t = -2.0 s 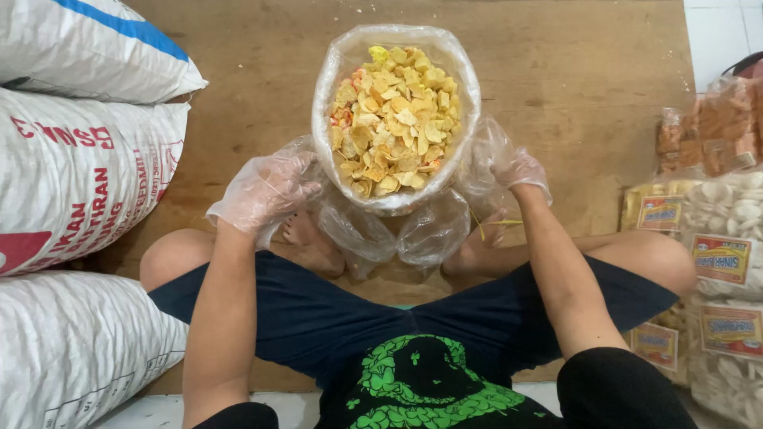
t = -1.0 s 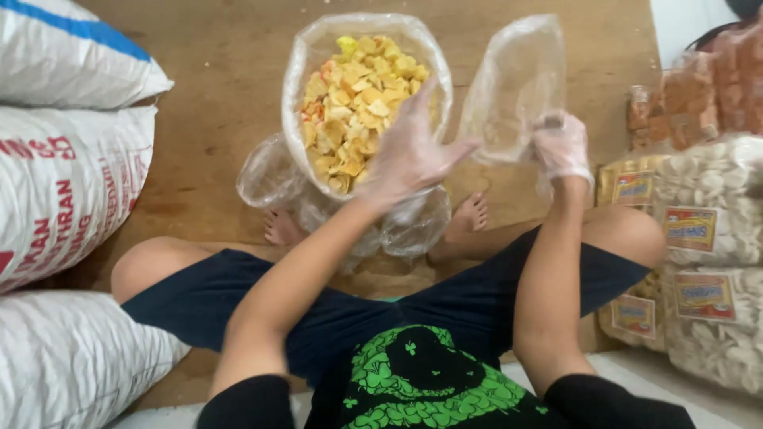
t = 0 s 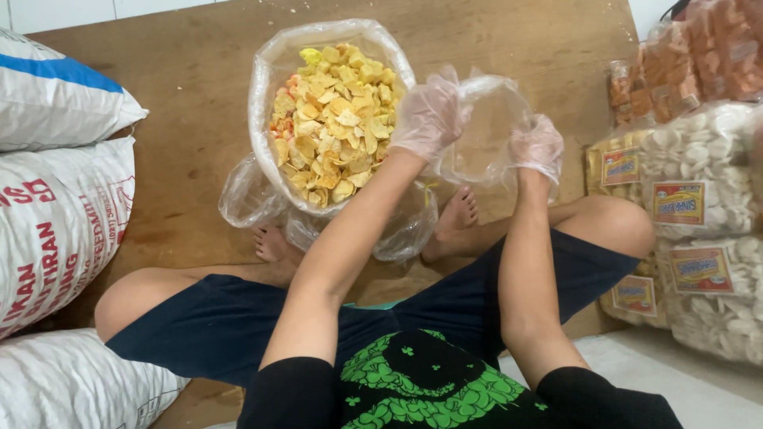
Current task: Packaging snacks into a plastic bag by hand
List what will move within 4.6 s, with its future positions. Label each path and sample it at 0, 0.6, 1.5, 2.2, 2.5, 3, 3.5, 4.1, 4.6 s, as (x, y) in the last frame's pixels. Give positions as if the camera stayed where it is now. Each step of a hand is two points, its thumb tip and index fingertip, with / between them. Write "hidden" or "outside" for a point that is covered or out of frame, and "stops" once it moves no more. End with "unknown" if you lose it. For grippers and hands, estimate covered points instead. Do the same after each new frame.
small clear plastic bag: (483, 131) (454, 148) (450, 148) stops
yellow snack chip: hidden hidden hidden hidden hidden (371, 110) (436, 115) hidden hidden
left hand: (471, 101)/(446, 86) (353, 151)/(329, 115) (215, 124)/(194, 99) (267, 137)/(285, 113) (306, 146)/(313, 137) (299, 154)/(299, 154) (382, 112)/(391, 131) (476, 102)/(474, 101) (413, 82)/(421, 100)
right hand: (516, 127)/(519, 134) (487, 131)/(486, 134) (469, 139)/(486, 143) (399, 81)/(398, 101) (378, 123)/(363, 98) (382, 123)/(381, 118) (449, 92)/(448, 104) (469, 82)/(471, 93) (454, 85)/(451, 92)

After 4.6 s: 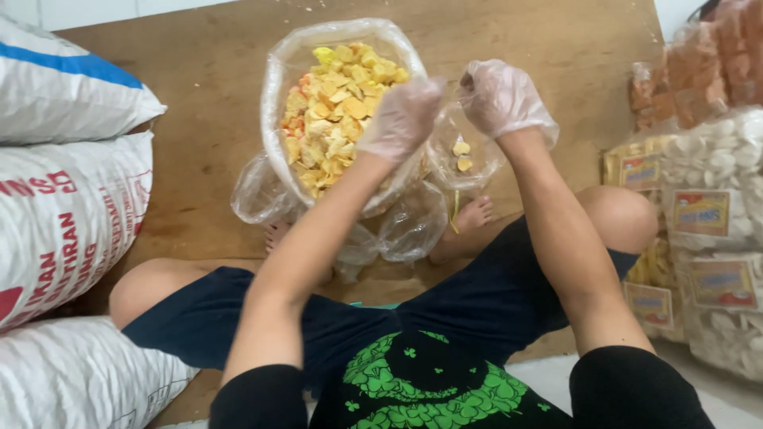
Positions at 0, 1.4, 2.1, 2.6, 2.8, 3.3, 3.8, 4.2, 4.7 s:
left hand: (423, 84)/(431, 102) (337, 148)/(334, 151) (326, 135)/(322, 141) (324, 137)/(330, 139) (324, 137)/(332, 136) (329, 136)/(329, 133) (329, 136)/(335, 121) (326, 137)/(335, 123) (331, 135)/(334, 136)
right hand: (464, 87)/(461, 94) (372, 143)/(373, 140) (362, 138)/(363, 133) (360, 138)/(359, 131) (360, 135)/(360, 130) (366, 132)/(365, 125) (370, 131)/(369, 126) stops

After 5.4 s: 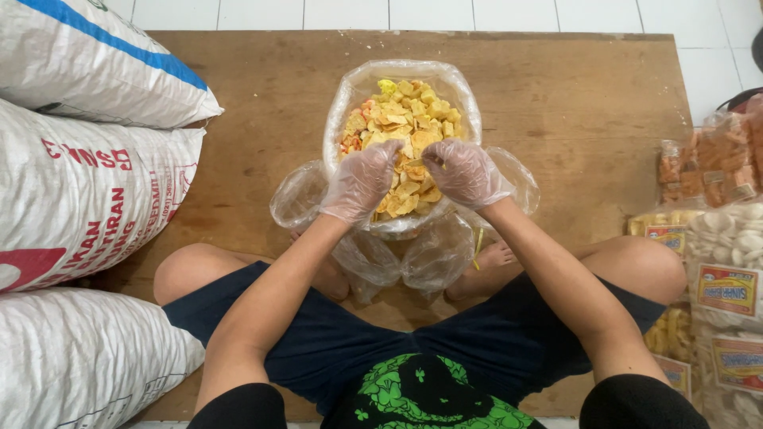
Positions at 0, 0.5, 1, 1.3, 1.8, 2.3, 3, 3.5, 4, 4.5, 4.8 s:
yellow snack chip: hidden hidden (440, 158) (473, 161) (525, 156) hidden hidden hidden hidden hidden hidden
left hand: (392, 156)/(398, 150) (398, 161)/(399, 156) (413, 162)/(408, 162) (437, 165)/(433, 169) (507, 155)/(503, 156) (537, 154)/(527, 158) (455, 140)/(447, 141) (384, 164)/(382, 139) (375, 168)/(384, 150) (380, 161)/(380, 153) (376, 161)/(382, 155)
right hand: (424, 162)/(425, 157) (423, 162)/(424, 157) (442, 159)/(444, 153) (486, 162)/(488, 160) (536, 167)/(529, 165) (539, 162)/(537, 160) (494, 152)/(499, 149) (436, 162)/(425, 133) (423, 169)/(412, 144) (415, 177)/(412, 157) (418, 175)/(416, 165)

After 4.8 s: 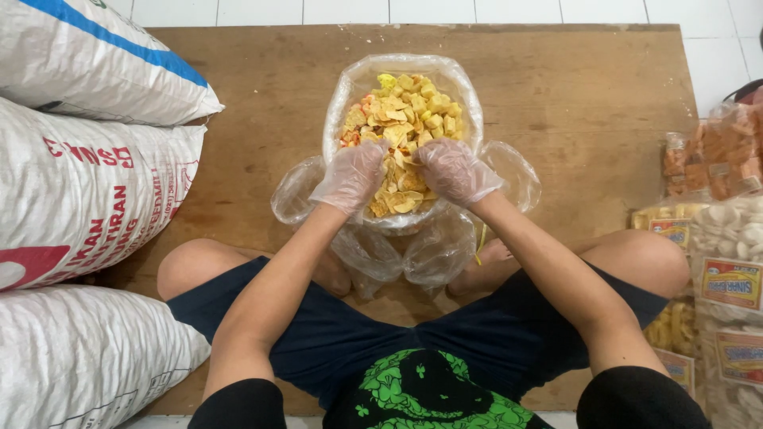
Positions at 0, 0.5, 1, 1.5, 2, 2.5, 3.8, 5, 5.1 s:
yellow snack chip: hidden (417, 148) (427, 149) (487, 144) (534, 151) hidden hidden hidden hidden
yellow snack chip: hidden (394, 148) (401, 149) (444, 162) hidden hidden hidden hidden hidden
left hand: (377, 157)/(383, 150) (392, 146)/(384, 156) (389, 144)/(384, 162) (443, 160)/(433, 164) (520, 153)/(516, 153) (548, 150)/(541, 157) (371, 156)/(373, 128) (373, 150)/(381, 126) (376, 149)/(388, 131)
right hand: (419, 170)/(417, 160) (423, 154)/(423, 152) (431, 154)/(431, 150) (495, 148)/(499, 145) (536, 156)/(540, 156) (534, 152)/(540, 148) (429, 164)/(422, 148) (421, 153)/(425, 143) (421, 155)/(424, 145)

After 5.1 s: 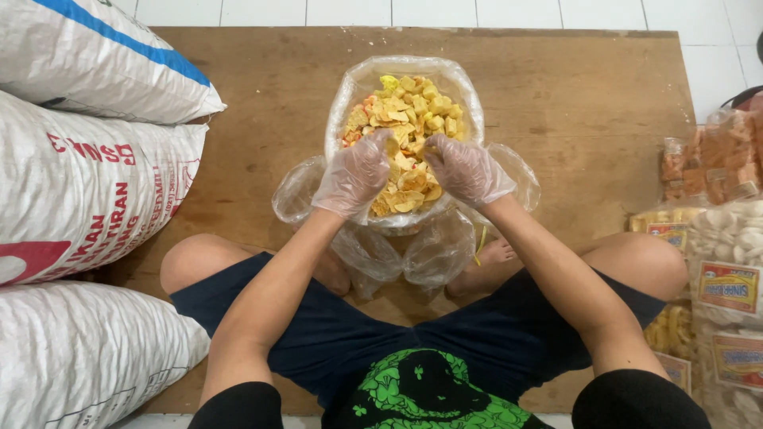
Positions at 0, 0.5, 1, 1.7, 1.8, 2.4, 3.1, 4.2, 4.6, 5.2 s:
yellow snack chip: (391, 145) (395, 152) (413, 160) (477, 147) (500, 144) (537, 158) (507, 191) hidden hidden hidden
yellow snack chip: (423, 151) (427, 157) (447, 161) (513, 147) (520, 152) (539, 161) hidden hidden hidden hidden
left hand: (380, 151)/(393, 133) (388, 150)/(379, 160) (415, 154)/(395, 162) (471, 145)/(459, 153) (488, 141)/(483, 149) (520, 150)/(520, 144) (502, 143)/(502, 141) (375, 167)/(376, 168) (382, 169)/(377, 172) (379, 157)/(384, 152)
right hand: (423, 157)/(427, 147) (428, 160)/(436, 161) (452, 163)/(467, 165) (521, 154)/(531, 154) (530, 154)/(539, 157) (538, 169)/(543, 169) (530, 156)/(535, 156) (413, 179)/(403, 160) (418, 187)/(416, 181) (426, 167)/(421, 158)

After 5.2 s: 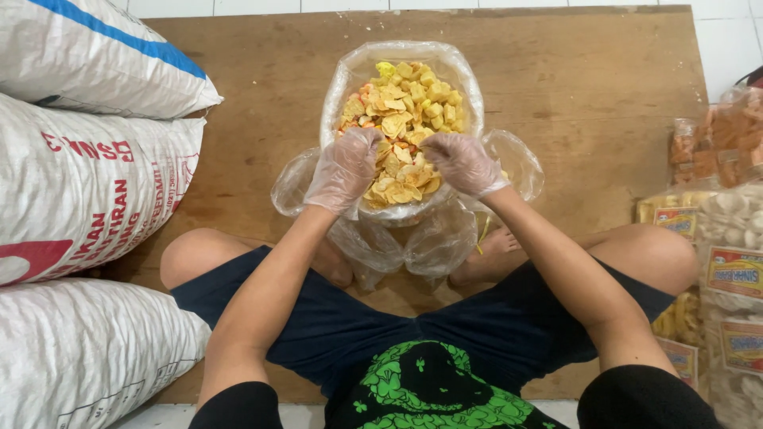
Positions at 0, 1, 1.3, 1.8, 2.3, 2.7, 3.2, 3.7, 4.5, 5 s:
yellow snack chip: (383, 149) (384, 147) (384, 146) (402, 151) (484, 132) (531, 137) hidden hidden hidden hidden
yellow snack chip: (421, 147) (436, 139) (438, 141) (472, 136) (508, 135) (537, 140) hidden hidden hidden hidden
left hand: (376, 145)/(381, 141) (375, 149)/(377, 145) (377, 146)/(383, 134) (388, 149)/(396, 144) (477, 139)/(476, 136) (525, 129)/(524, 133) (539, 136)/(538, 140) (540, 136)/(537, 143) (417, 160)/(410, 152) (399, 176)/(400, 161)
right hand: (425, 155)/(419, 145) (436, 143)/(430, 134) (441, 137)/(434, 137) (472, 134)/(470, 129) (516, 134)/(516, 128) (540, 138)/(542, 140) (544, 141)/(543, 142) (548, 143)/(545, 144) (495, 138)/(501, 138) (420, 170)/(408, 146)

